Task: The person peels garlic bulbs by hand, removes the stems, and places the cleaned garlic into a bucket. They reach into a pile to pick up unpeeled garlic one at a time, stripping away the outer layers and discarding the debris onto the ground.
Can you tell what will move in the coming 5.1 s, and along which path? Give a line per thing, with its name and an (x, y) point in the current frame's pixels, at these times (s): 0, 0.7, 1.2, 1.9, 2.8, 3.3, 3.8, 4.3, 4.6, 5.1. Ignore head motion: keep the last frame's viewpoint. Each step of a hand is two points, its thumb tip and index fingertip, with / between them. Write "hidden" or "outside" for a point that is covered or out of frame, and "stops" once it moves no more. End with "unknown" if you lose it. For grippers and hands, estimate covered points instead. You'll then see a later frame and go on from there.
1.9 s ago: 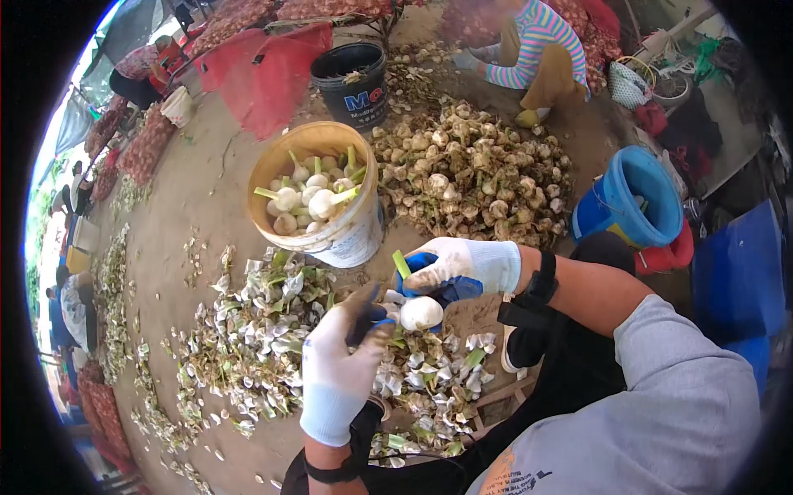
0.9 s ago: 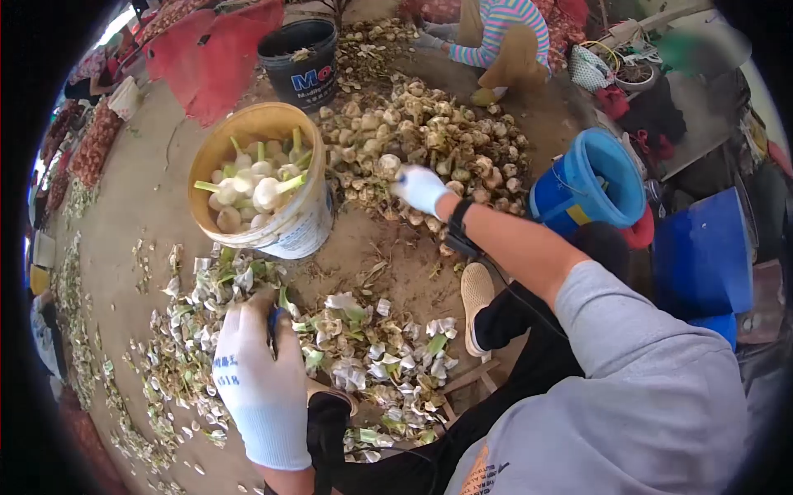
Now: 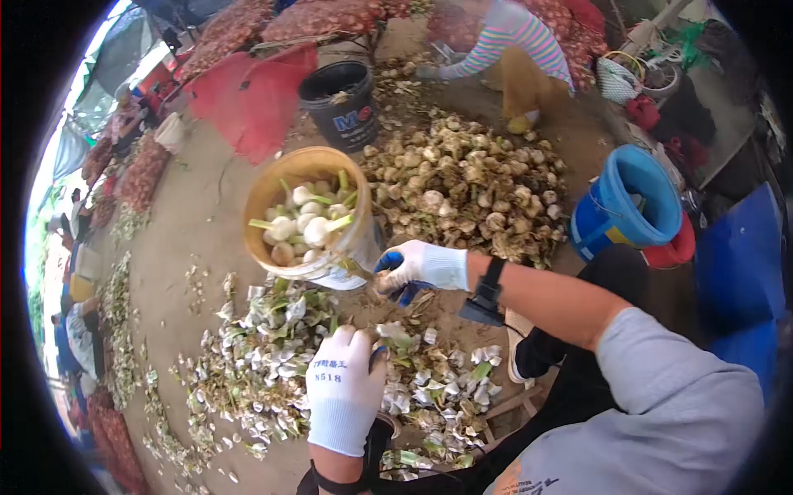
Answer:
garlic bulb with green stem: (385, 283) (384, 295) (387, 275) (383, 285) (399, 264) (396, 295) (399, 310) (375, 301) (382, 300) (395, 267)
left hand: (375, 356)/(369, 345) (401, 334)/(389, 333) (351, 301)/(345, 314) (368, 305)/(356, 291) (330, 310)/(316, 297) (379, 337)/(363, 312) (385, 338)/(374, 322) (368, 331)/(357, 323) (389, 334)/(376, 325) (366, 363)/(352, 365)
right hand: (377, 282)/(377, 278) (401, 325)/(375, 276) (391, 301)/(374, 251) (398, 255)/(371, 265) (398, 253)/(386, 250) (401, 316)/(376, 263) (403, 330)/(378, 289) (391, 298)/(380, 273) (396, 286)/(389, 278) (413, 246)/(397, 238)

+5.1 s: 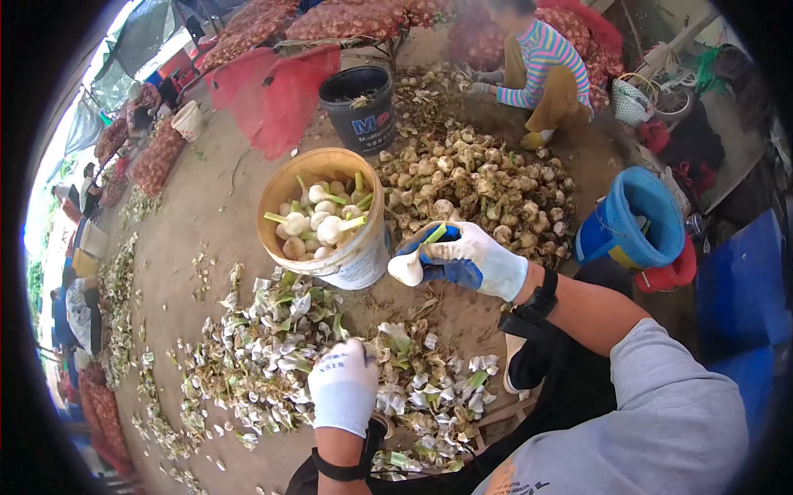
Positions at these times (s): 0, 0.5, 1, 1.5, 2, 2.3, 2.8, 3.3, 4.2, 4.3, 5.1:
garlic bulb with green stem: hidden hidden hidden (425, 262) (406, 298) (404, 281) (405, 270) (396, 293) (383, 282) (394, 286) (390, 307)
left hand: (370, 358)/(355, 358) (378, 358)/(358, 355) (391, 362)/(380, 349) (418, 356)/(406, 350) (418, 335)/(407, 336) (405, 328)/(396, 330) (353, 298)/(369, 306) (381, 307)/(373, 295) (371, 308)/(360, 302) (388, 315)/(378, 306) (383, 333)/(370, 312)
right hand: (425, 249)/(410, 241) (385, 148)/(380, 151) (445, 217)/(438, 202) (414, 267)/(425, 259) (413, 328)/(390, 280) (410, 309)/(390, 252) (409, 302)/(394, 244) (414, 276)/(384, 274) (395, 294)/(385, 261) (397, 283)/(389, 272) (406, 317)/(394, 286)

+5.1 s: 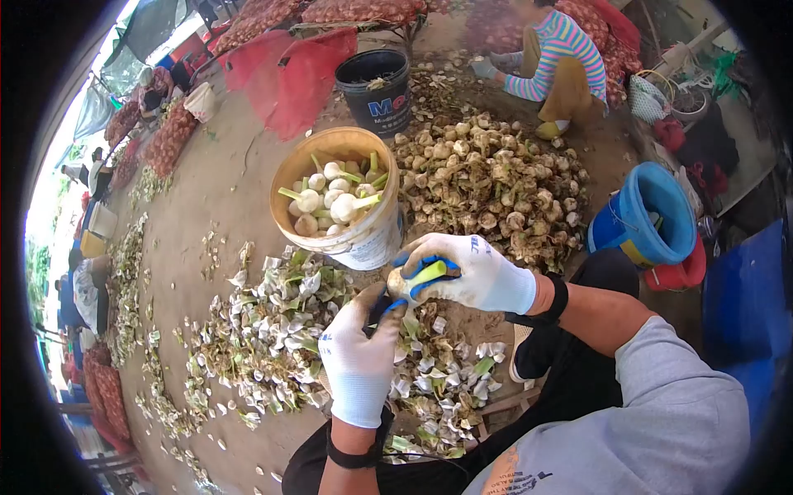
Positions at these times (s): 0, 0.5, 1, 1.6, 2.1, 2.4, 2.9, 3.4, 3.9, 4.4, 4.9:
garlic bulb with green stem: (403, 283) (406, 294) (406, 290) (405, 265) (414, 255) (368, 222) hidden hidden hidden hidden hidden
garlic bulb with forked green stem: hidden hidden hidden (423, 290) (423, 290) (423, 290) (421, 272) (419, 251) (431, 265) (438, 224) (408, 274)
left hand: (395, 309)/(382, 288) (401, 323)/(390, 301) (394, 320)/(382, 306) (357, 302)/(349, 300) (360, 350)/(348, 349) (324, 339)/(310, 338) (316, 343)/(304, 336) (418, 343)/(405, 333) (435, 305)/(425, 301) (422, 300)/(407, 310) (384, 273)/(386, 282)
right hand: (419, 294)/(408, 262) (423, 309)/(406, 292) (418, 303)/(405, 279) (422, 262)/(412, 246) (437, 234)/(416, 229) (384, 197)/(370, 197) (416, 296)/(409, 283) (409, 251)/(412, 244) (440, 297)/(412, 245) (437, 260)/(423, 208) (423, 303)/(395, 247)

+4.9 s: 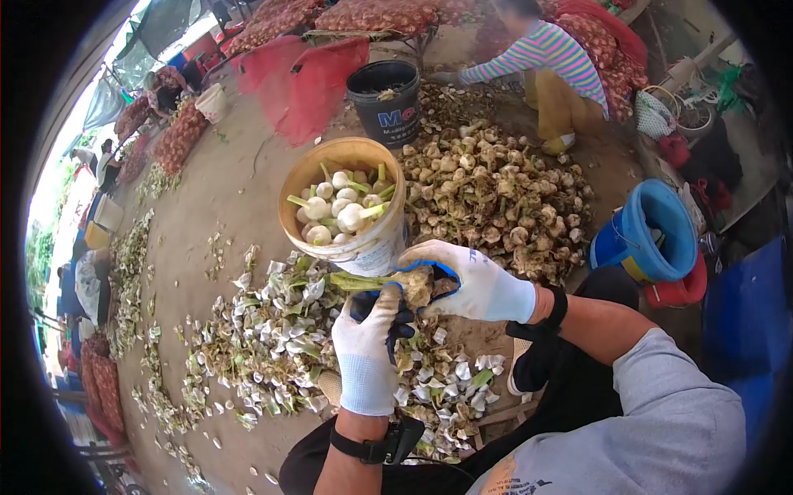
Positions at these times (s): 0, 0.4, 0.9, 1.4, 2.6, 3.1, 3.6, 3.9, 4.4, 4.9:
garlic bulb with forked green stem: (411, 286) (411, 292) (409, 289) (405, 271) (396, 294) (394, 299) (401, 290) (395, 291) (391, 299) (374, 286)
left hand: (389, 284)/(390, 292) (391, 297)/(384, 281) (390, 303)/(384, 282) (392, 311)/(385, 293) (374, 308)/(373, 298) (362, 291)/(365, 292) (386, 296)/(377, 294) (361, 295)/(370, 296) (349, 295)/(356, 295) (328, 281)/(336, 284)
right hand: (425, 314)/(400, 259) (423, 320)/(400, 265) (421, 314)/(400, 267) (421, 252)/(400, 254) (408, 296)/(391, 266) (408, 287)/(387, 275) (406, 272)/(392, 284) (405, 267)/(386, 281) (390, 285)/(375, 285) (387, 262)/(360, 255)

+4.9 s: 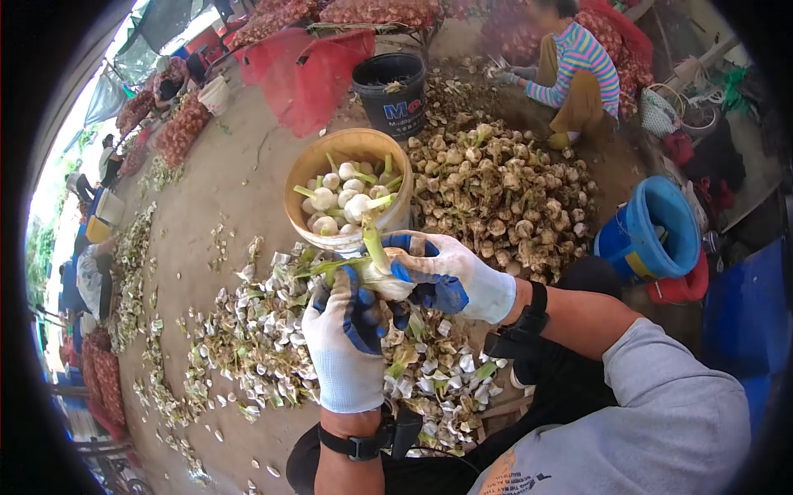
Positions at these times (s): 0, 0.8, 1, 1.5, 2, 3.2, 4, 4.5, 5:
garlic bulb with forked green stem: (389, 273) (394, 270) (390, 273) (390, 278) (406, 292) (396, 279) (432, 247) (417, 264) (344, 214)
left hand: (340, 269)/(348, 272) (382, 282)/(372, 281) (367, 280)/(367, 280) (357, 285)/(350, 283) (354, 288)/(336, 270) (387, 289)/(367, 280) (404, 339)/(386, 306) (433, 312)/(420, 308) (406, 351)/(400, 335)
right hand: (401, 250)/(371, 244) (395, 261)/(375, 254) (400, 253)/(373, 250) (396, 267)/(370, 252) (421, 275)/(377, 268) (409, 269)/(394, 257) (456, 216)/(424, 223) (429, 247)/(414, 244) (375, 192)/(368, 196)

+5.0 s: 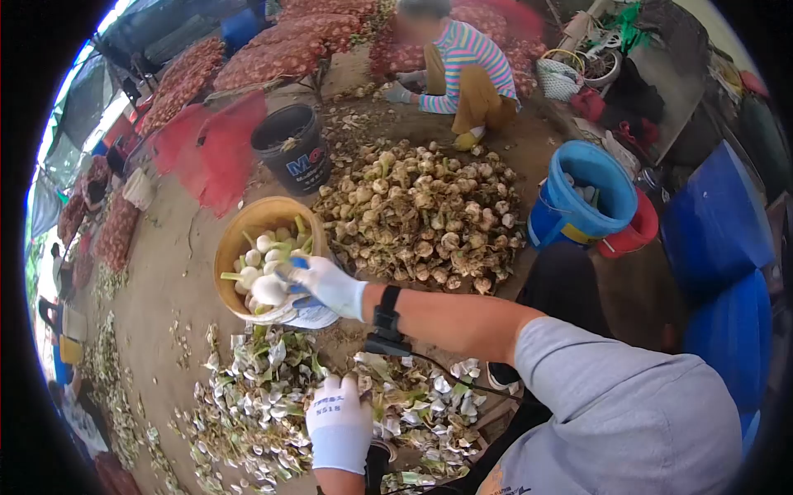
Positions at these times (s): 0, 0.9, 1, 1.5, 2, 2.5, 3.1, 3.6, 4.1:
garlic bulb with forked green stem: (270, 288) (287, 264) stops
garlic bulb with green stem: hidden hidden hidden (404, 273) (350, 351) (337, 339) (333, 342) (335, 329) (337, 330)
left hand: (360, 402)/(350, 389) (366, 379)/(355, 374) (369, 377)/(359, 371) (370, 392)/(356, 386) (360, 372)/(343, 366) (349, 374)/(338, 375) (297, 346)/(305, 341) (318, 352)/(307, 340) (313, 351)/(307, 341)
right hand: (282, 266)/(279, 270) (432, 205)/(417, 194) (431, 212)/(421, 203) (396, 268)/(413, 268) (327, 340)/(340, 349) (351, 371)/(309, 326) (352, 370)/(310, 325) (342, 298)/(327, 327) (338, 315)/(321, 319)

